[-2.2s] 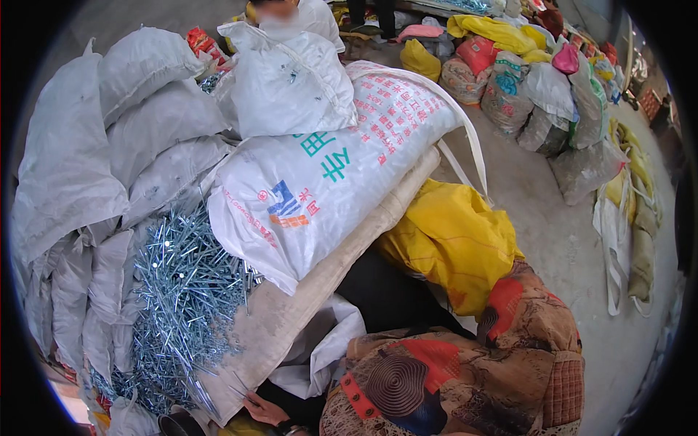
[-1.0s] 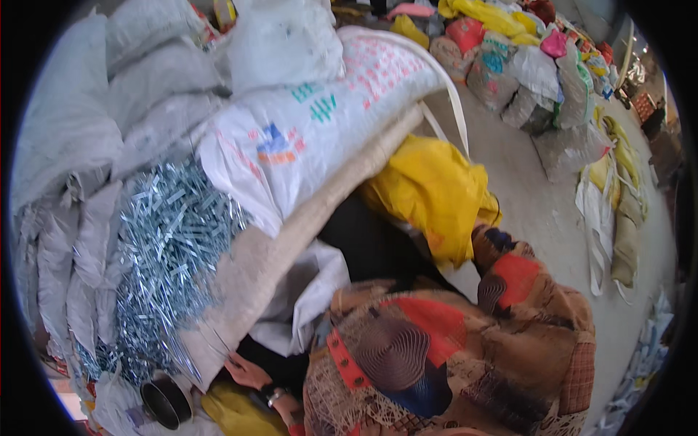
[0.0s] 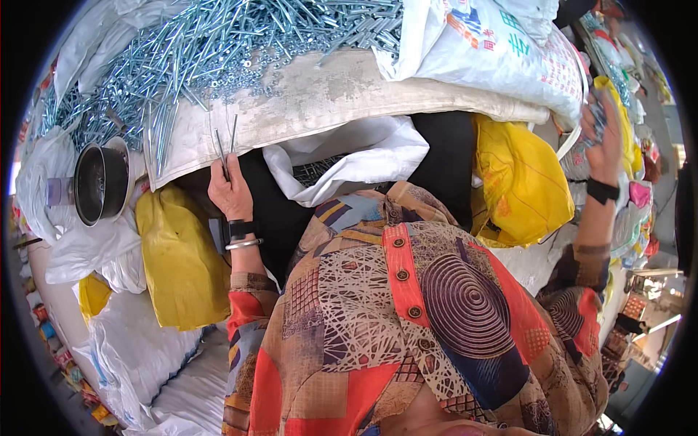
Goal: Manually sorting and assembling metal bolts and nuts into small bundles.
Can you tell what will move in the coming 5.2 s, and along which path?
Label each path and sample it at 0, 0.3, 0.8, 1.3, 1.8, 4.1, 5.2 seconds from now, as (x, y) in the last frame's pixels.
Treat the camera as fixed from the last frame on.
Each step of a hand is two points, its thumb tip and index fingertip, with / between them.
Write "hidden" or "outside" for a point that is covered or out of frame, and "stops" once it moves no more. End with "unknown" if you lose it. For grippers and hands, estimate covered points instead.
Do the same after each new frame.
long silver bolt: (233, 135) (232, 134) (231, 136) (229, 135) (232, 136) (307, 116) (304, 151)
long silver bolt: (221, 150) (220, 150) (219, 153) (218, 154) (222, 152) (281, 130) (293, 147)
long silver bolt: hidden hidden hidden hidden hidden (275, 138) (285, 156)
handful of metal washers: (594, 118) (379, 55) (319, 66) (316, 67) (328, 71) stops
short metal sleeve: hidden hidden hidden hidden hidden (326, 68) (309, 144)
left hand: (230, 157)/(229, 165) (229, 154)/(228, 162) (228, 157)/(226, 165) (227, 156)/(227, 165) (230, 156)/(228, 168) (299, 144)/(304, 160) (293, 166)/(286, 175)
right hand: (599, 96)/(591, 90) (373, 37)/(371, 41) (323, 78)/(325, 68) (334, 66)/(330, 63) (356, 65)/(351, 60) (330, 66)/(322, 54) (311, 134)/(311, 133)

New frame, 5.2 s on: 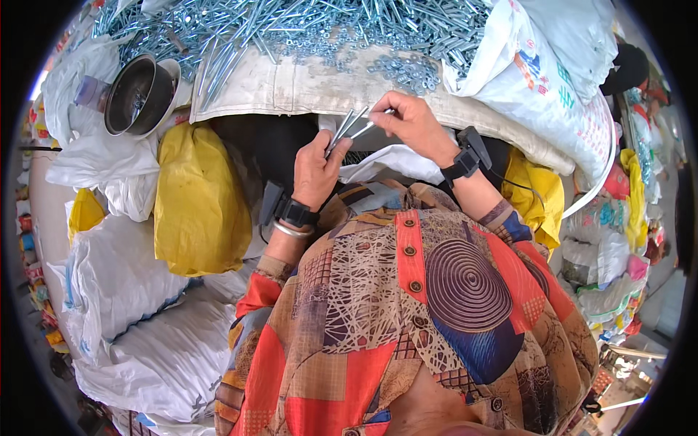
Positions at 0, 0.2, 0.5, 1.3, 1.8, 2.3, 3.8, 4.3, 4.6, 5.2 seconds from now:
long silver bolt: (361, 131) (337, 104) (323, 99) (328, 91) (334, 92) (331, 91) (340, 93) hidden hidden hidden
long silver bolt: (350, 124) (306, 106) (294, 102) (297, 98) (306, 98) (304, 95) (307, 90) (333, 35) (367, 35) (357, 31)
long silver bolt: (340, 130) (303, 116) (290, 110) (294, 108) (302, 107) (298, 106) hidden hidden hidden hidden
short metal sleeve: (369, 125) (333, 109) (317, 108) (321, 103) (326, 104) (324, 102) hidden hidden hidden hidden
left hand: (345, 141)/(334, 148) (318, 122)/(320, 139) (303, 115)/(306, 129) (314, 114)/(312, 121) (321, 114)/(314, 121) (315, 114)/(312, 124) (321, 107)/(318, 113) (340, 55)/(337, 56) (364, 57)/(350, 59) (350, 56)/(342, 53)
right hand: (374, 117)/(372, 116) (381, 77)/(373, 76) (379, 72)/(375, 68) (350, 76)/(346, 73) (352, 76)/(350, 69) (362, 69)/(353, 61) (337, 97)/(335, 100) (359, 68)/(356, 62) (361, 78)/(356, 68) (348, 83)/(341, 71)

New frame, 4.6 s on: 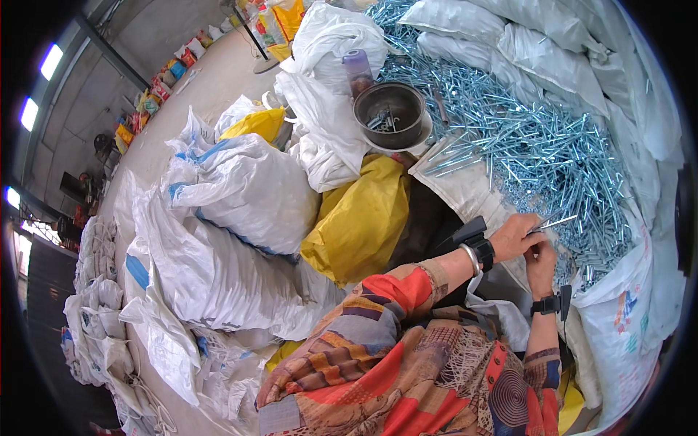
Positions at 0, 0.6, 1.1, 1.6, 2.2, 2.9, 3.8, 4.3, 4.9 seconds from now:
long silver bolt: (554, 223) (551, 216) (550, 222) (549, 222) (550, 224) (549, 224) (530, 217) (525, 236) (532, 268)
long silver bolt: hidden hidden (540, 218) (542, 219) (541, 222) (540, 223) (511, 213) (506, 224) (517, 253)
left hand: (543, 236)/(534, 230) (537, 230)/(533, 223) (544, 238)/(534, 228) (545, 239)/(533, 228) (544, 240)/(532, 229) (544, 240)/(530, 229) (519, 224)/(511, 230) (513, 236)/(507, 247) (520, 264)/(511, 275)
right hand: (527, 245)/(530, 237) (520, 243)/(522, 232) (519, 241)/(533, 232) (546, 240)/(545, 225) (552, 241)/(548, 226) (550, 241)/(546, 230) (489, 287)/(495, 285) (569, 262)/(574, 261) (565, 261)/(567, 252)

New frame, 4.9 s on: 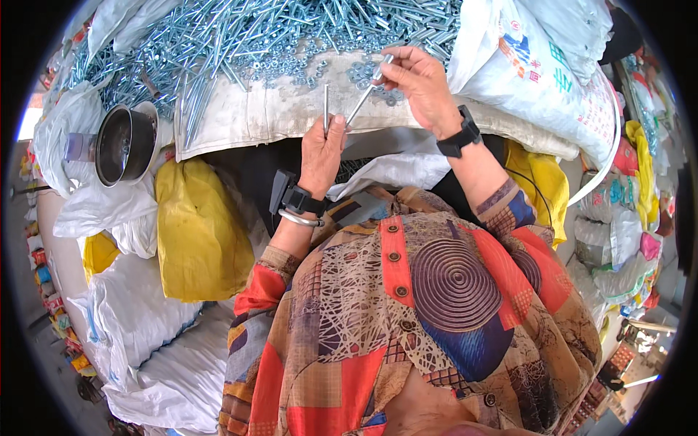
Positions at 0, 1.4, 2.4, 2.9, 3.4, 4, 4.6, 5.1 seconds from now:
long silver bolt: (359, 105) (329, 119) (293, 104) (304, 100) (316, 101) (325, 102) (319, 102) (320, 96)
long silver bolt: (326, 109) (289, 120) (257, 123) (268, 118) (277, 117) (287, 115) (277, 118) (282, 114)
short metal sleeve: (383, 68) (322, 134) hidden hidden hidden hidden hidden hidden
left hand: (339, 115)/(346, 132) (298, 122)/(320, 124) (280, 122)/(288, 127) (291, 118)/(299, 125) (301, 120)/(305, 124) (313, 121)/(313, 124) (302, 119)/(307, 121) (312, 120)/(312, 123)
right hand: (385, 67)/(381, 55) (356, 100)/(355, 95) (321, 83)/(317, 77) (359, 80)/(356, 73) (358, 87)/(355, 85) (336, 89)/(335, 81) (339, 63)/(327, 57) (338, 70)/(331, 63)

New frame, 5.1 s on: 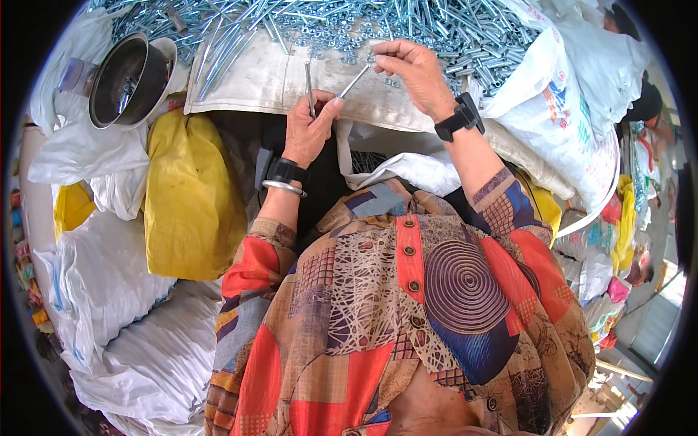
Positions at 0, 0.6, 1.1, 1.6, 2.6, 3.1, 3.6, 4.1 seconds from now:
long silver bolt: (354, 81) (353, 88) (354, 102) (369, 65) (361, 68) (364, 72) (362, 76) (360, 79)
long silver bolt: (310, 88) (313, 90) (310, 97) (289, 63) (350, 36) (353, 38) (358, 43) (325, 39)
small silver nut: (371, 59) (369, 71) (374, 88) hidden hidden hidden hidden hidden
left hand: (340, 102)/(338, 105) (335, 98)/(335, 103) (331, 104)/(332, 103) (305, 69)/(324, 72) (372, 56)/(365, 49) (372, 61)/(362, 52) (373, 62)/(365, 53) (358, 58)/(351, 54)
right hand: (381, 60)/(374, 52) (373, 73)/(367, 67) (359, 98)/(357, 101) (374, 65)/(369, 61) (341, 77)/(352, 55) (393, 53)/(375, 43) (393, 54)/(377, 41) (379, 73)/(370, 65)

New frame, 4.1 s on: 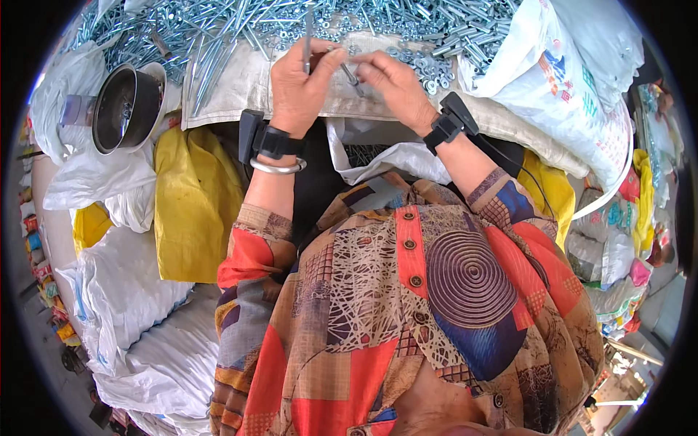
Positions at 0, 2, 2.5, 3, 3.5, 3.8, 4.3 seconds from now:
long silver bolt: (308, 40) (372, 111) (329, 102) (323, 100) (333, 96) (339, 93) (347, 93)
left hand: (343, 54)/(336, 51) (362, 120)/(356, 122) (304, 99)/(325, 104) (302, 98)/(320, 102) (317, 101)/(327, 103) (330, 108)/(331, 110) (338, 109)/(334, 111)
right hand: (369, 66)/(360, 59) (389, 97)/(383, 95) (398, 65)/(392, 60) (392, 74)/(385, 66) (371, 77)/(374, 73) (367, 76)/(370, 70) (362, 84)/(357, 77)

